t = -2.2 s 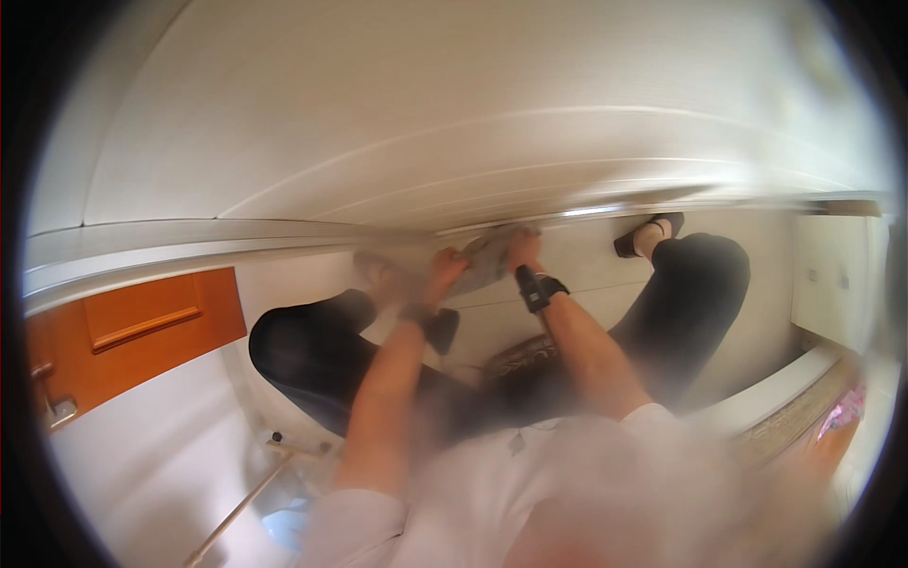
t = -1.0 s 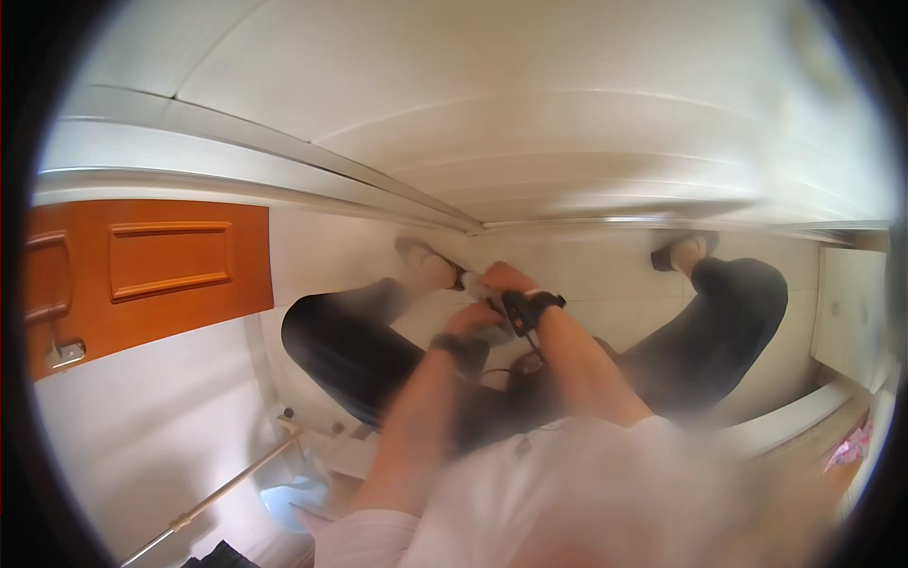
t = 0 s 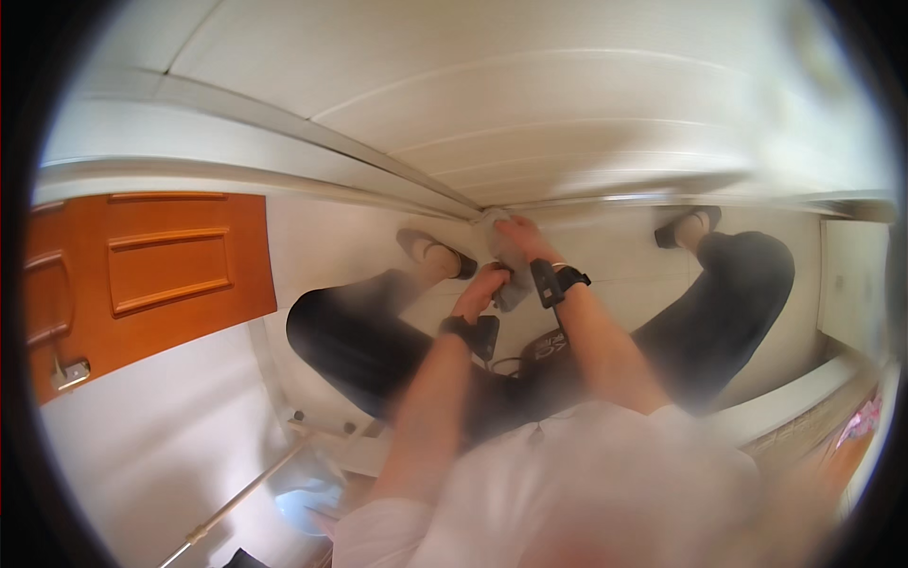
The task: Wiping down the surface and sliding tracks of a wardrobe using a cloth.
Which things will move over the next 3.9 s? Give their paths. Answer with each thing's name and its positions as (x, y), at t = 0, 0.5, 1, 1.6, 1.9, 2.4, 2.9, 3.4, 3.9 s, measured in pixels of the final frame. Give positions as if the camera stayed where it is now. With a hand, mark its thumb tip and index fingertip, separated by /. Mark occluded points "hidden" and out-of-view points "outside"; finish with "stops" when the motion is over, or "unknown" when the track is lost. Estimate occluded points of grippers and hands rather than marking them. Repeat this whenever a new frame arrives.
grey cloth: (502, 253) (510, 251) (508, 231) (545, 238) (538, 239) (528, 246) (538, 232) (508, 233) (539, 228)
left hand: (509, 274)/(513, 269) (497, 220)/(497, 236) (470, 203)/(480, 227) (517, 214)/(521, 223) (524, 218)/(522, 216) (525, 217)/(521, 216) (528, 199)/(528, 207) (503, 205)/(504, 206) (532, 197)/(534, 205)
right hand: (497, 226)/(498, 220) (516, 208)/(522, 217) (531, 200)/(539, 206) (555, 222)/(557, 220) (544, 227)/(548, 220) (539, 223)/(546, 223) (542, 212)/(553, 215) (525, 217)/(534, 219) (548, 216)/(556, 218)

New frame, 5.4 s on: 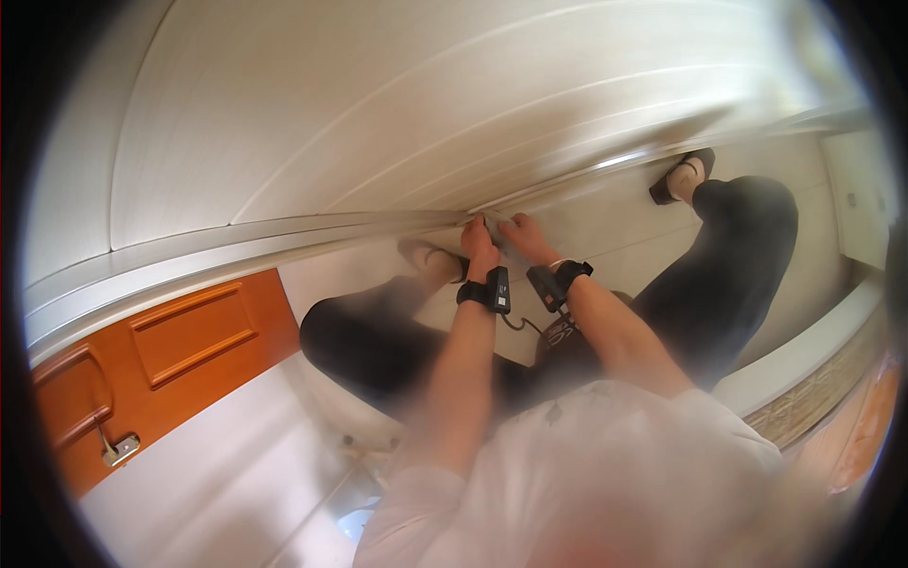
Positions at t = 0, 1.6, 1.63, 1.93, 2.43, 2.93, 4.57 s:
grey cloth: (499, 237) (488, 217) (486, 217) (505, 223) (511, 249) (505, 213) (454, 148)
left hand: (480, 219)/(484, 220) (484, 214)/(482, 212) (482, 214)/(483, 212) (503, 219)/(506, 216) (491, 217)/(492, 213) (514, 218)/(482, 188) (314, 53)/(211, 20)
right hand: (498, 227)/(507, 224) (490, 213)/(498, 209) (490, 213)/(498, 211) (510, 221)/(518, 216) (510, 219)/(513, 222) (529, 148)/(513, 149) (484, 144)/(466, 128)

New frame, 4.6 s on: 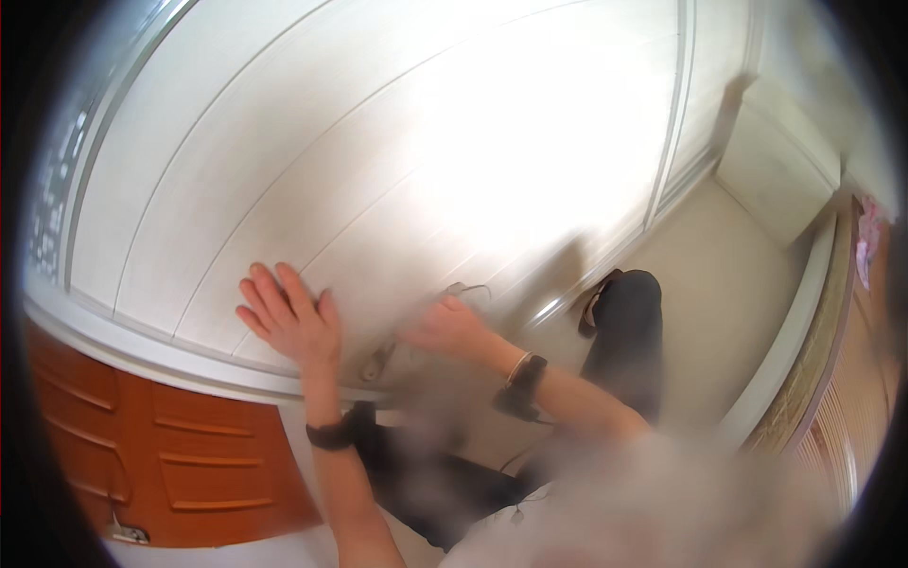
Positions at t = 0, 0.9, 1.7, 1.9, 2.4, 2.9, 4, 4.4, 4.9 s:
grey cloth: (409, 338) (463, 36) (631, 248) (640, 203) (648, 224) (643, 235) (719, 184) (534, 312) (470, 304)
left hand: (324, 287)/(279, 262) (307, 300)/(260, 278) (311, 304)/(248, 287) (288, 318)/(237, 306) (338, 337)/(284, 321) (319, 360)/(262, 346) (459, 437)/(445, 440) (514, 360)/(537, 343) (422, 345)/(450, 330)
right hand: (426, 332)/(413, 324) (503, 53)/(503, 1) (639, 231)/(635, 242) (636, 196)/(638, 208) (641, 226)/(644, 236) (655, 219)/(655, 227) (706, 191)/(719, 173) (513, 338)/(491, 342) (533, 272)/(494, 319)

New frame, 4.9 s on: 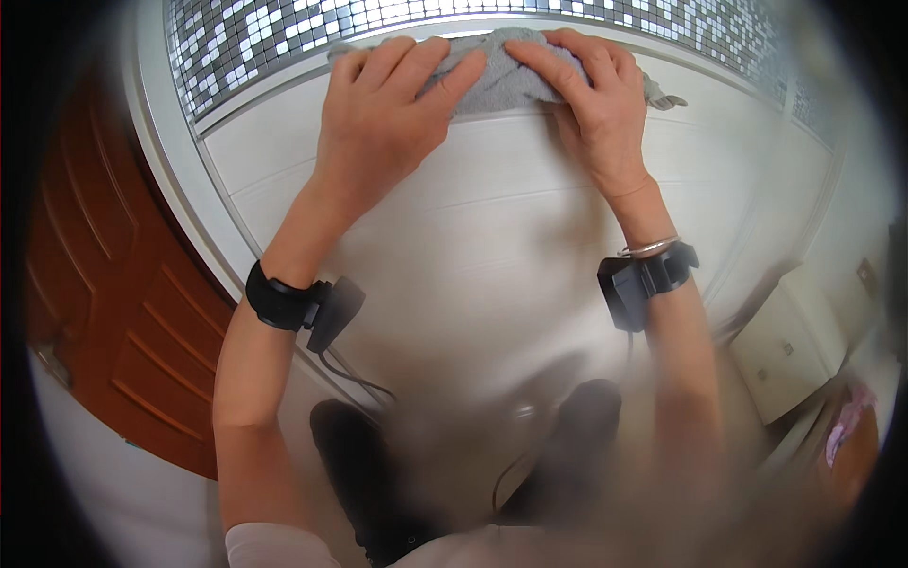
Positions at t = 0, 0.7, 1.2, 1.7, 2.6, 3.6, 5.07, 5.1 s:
grey cloth: (497, 74) (364, 113) (373, 270) (472, 358) (585, 324) (701, 300) (397, 73) (404, 60)
left hand: (426, 117)/(467, 84) (306, 162)/(321, 127) (333, 293)/(340, 268) (447, 375)/(456, 365) (564, 338)/(580, 322) (678, 318)/(682, 312) (281, 103)/(315, 62) (279, 95)/(315, 53)
right hand: (560, 112)/(513, 73) (435, 125)/(386, 93) (441, 267)/(393, 269) (517, 348)/(486, 354) (620, 325)/(600, 316) (702, 325)/(711, 301) (458, 87)/(419, 46) (458, 76)/(412, 44)

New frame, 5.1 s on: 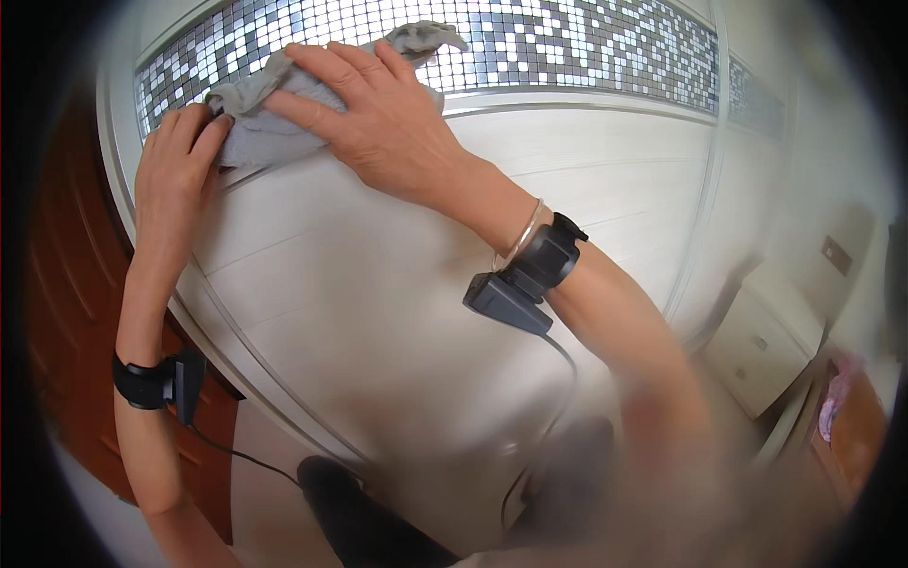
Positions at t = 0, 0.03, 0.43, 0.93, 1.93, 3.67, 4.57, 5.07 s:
grey cloth: (291, 116) (296, 106) outside (265, 26) outside (440, 75) (243, 146) (576, 76)
left hand: (209, 150)/(230, 114) (208, 144)/(230, 107) outside (182, 82)/(208, 30) outside (370, 116)/(367, 114) (193, 199)/(207, 171) (520, 97)/(534, 75)
right hand: (342, 122)/(300, 90) (341, 112)/(296, 90) (600, 11)/outside (328, 5)/outside (572, 16)/outside (541, 98)/(487, 66) (341, 122)/(268, 121) (632, 112)/(605, 70)

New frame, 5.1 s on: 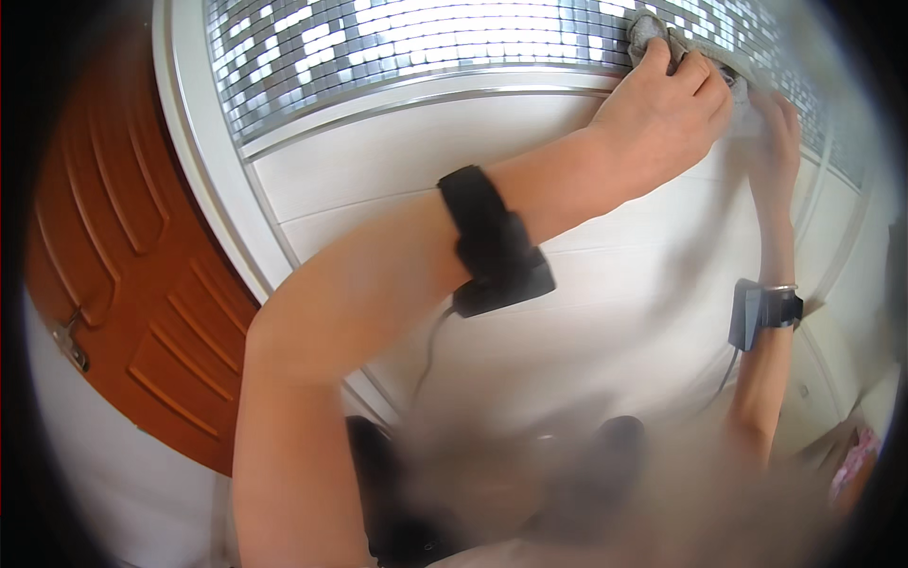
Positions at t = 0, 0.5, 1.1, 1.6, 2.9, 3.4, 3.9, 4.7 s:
grey cloth: (726, 92) (594, 62) (803, 122) (790, 57) hidden outside (806, 51) (775, 153)
left hand: (685, 102)/(701, 85) (530, 57)/(552, 42) (788, 118)/(795, 113) (773, 26)/(784, 23) outside outside (790, 25)/(790, 15) (748, 139)/(768, 143)
right hand: (762, 137)/(747, 91) (645, 91)/(613, 52) (806, 147)/(811, 114) unknown

